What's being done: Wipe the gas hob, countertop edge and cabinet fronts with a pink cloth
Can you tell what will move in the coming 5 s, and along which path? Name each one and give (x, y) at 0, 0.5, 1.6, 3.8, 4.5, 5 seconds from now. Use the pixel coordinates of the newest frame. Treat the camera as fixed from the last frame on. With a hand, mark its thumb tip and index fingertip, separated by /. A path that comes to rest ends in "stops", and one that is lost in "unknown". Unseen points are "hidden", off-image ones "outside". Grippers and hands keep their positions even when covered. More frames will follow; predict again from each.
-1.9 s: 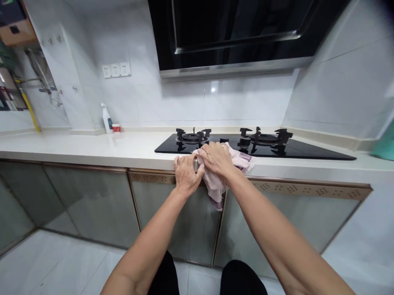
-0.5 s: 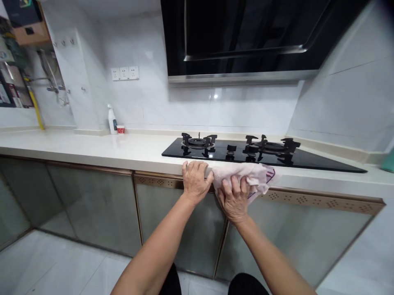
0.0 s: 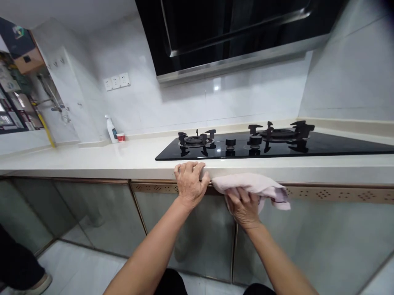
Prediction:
pink cloth with purple band: (251, 188) (257, 198) (239, 204) (231, 178) (159, 171) (188, 175)
left hand: (206, 172)/(205, 165) (209, 170)/(207, 165) (211, 174)/(208, 166) (246, 171)/(236, 154) (160, 155)/(152, 154) (196, 162)/(189, 155)
right hand: (230, 198)/(225, 193) (238, 196)/(253, 186) (226, 208)/(229, 194) (247, 151)/(246, 153) (243, 153)/(242, 154) (243, 152)/(242, 153)

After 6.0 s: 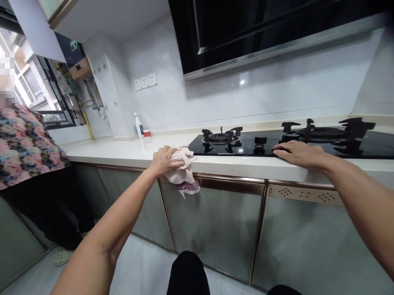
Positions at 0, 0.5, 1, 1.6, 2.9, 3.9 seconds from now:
pink cloth with purple band: (182, 168) (200, 170) (261, 177) (182, 169) (267, 175) (182, 162)
left hand: (182, 163)/(178, 152) (209, 174)/(199, 157) (273, 177)/(263, 146) (181, 168)/(175, 152) (279, 170)/(269, 151) (183, 150)/(175, 150)

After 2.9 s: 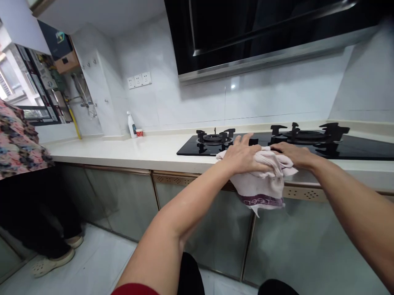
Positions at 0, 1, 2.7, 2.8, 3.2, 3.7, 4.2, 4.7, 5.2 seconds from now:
pink cloth with purple band: (260, 175) (178, 163) (259, 174) (249, 172) (216, 167) (194, 164) (200, 168) (236, 174) (234, 173)
left hand: (271, 170)/(261, 153) (178, 151)/(170, 150) (268, 160)/(250, 151) (258, 157)/(241, 150) (219, 152)/(209, 149) (196, 153)/(187, 151) (204, 160)/(194, 156) (246, 175)/(232, 160) (236, 178)/(226, 158)
right hand: (268, 152)/(266, 151) (265, 150)/(263, 152) (273, 159)/(264, 152) (269, 154)/(264, 151) (266, 151)/(263, 152) stops

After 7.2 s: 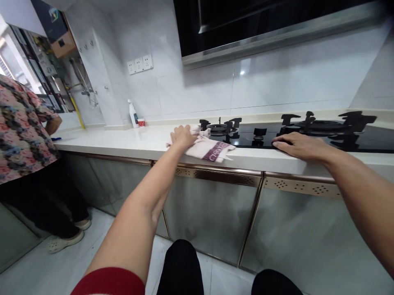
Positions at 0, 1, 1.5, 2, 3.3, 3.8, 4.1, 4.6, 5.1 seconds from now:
pink cloth with purple band: (203, 147) (254, 159) (241, 164) (200, 159) (213, 163) (182, 156) (221, 161) (257, 167) (253, 159)
left hand: (198, 135)/(190, 132) (252, 144)/(242, 136) (246, 153)/(238, 146) (200, 146)/(194, 144) (215, 166)/(206, 146) (184, 149)/(174, 144) (229, 159)/(211, 148) (271, 166)/(253, 149) (260, 142)/(246, 136)

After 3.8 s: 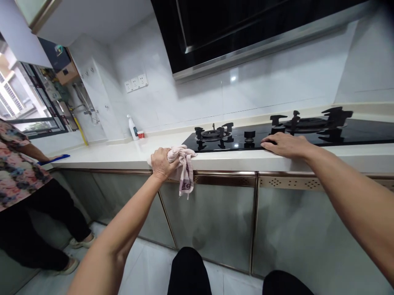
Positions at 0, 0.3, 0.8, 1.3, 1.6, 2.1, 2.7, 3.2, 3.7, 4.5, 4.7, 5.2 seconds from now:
pink cloth with purple band: (181, 164) (216, 165) (250, 168) (246, 161) (239, 152) (199, 150) (185, 157) (234, 164) (252, 163) (196, 152) (185, 153) (189, 158)
left hand: (182, 157)/(173, 153) (223, 163)/(207, 154) (262, 166)/(245, 152) (250, 145)/(238, 140) (234, 141)/(226, 133) (192, 143)/(185, 139) (177, 148)/(170, 147) (240, 156)/(225, 149) (256, 147)/(245, 142) (188, 143)/(180, 140) (179, 145)/(171, 143) (182, 148)/(175, 146)

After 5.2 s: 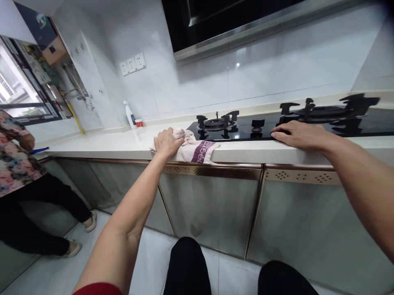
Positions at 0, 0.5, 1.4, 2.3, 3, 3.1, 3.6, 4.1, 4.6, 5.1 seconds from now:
pink cloth with purple band: (189, 148) (215, 151) (243, 157) (176, 153) (177, 154) (180, 155) (218, 157) (226, 157) (234, 157) (184, 146)
left hand: (182, 138)/(174, 135) (212, 139)/(202, 135) (249, 154)/(232, 140) (175, 147)/(165, 142) (177, 145)/(165, 142) (182, 146)/(169, 143) (225, 150)/(208, 143) (235, 152)/(217, 140) (240, 140)/(225, 136) (178, 136)/(171, 132)

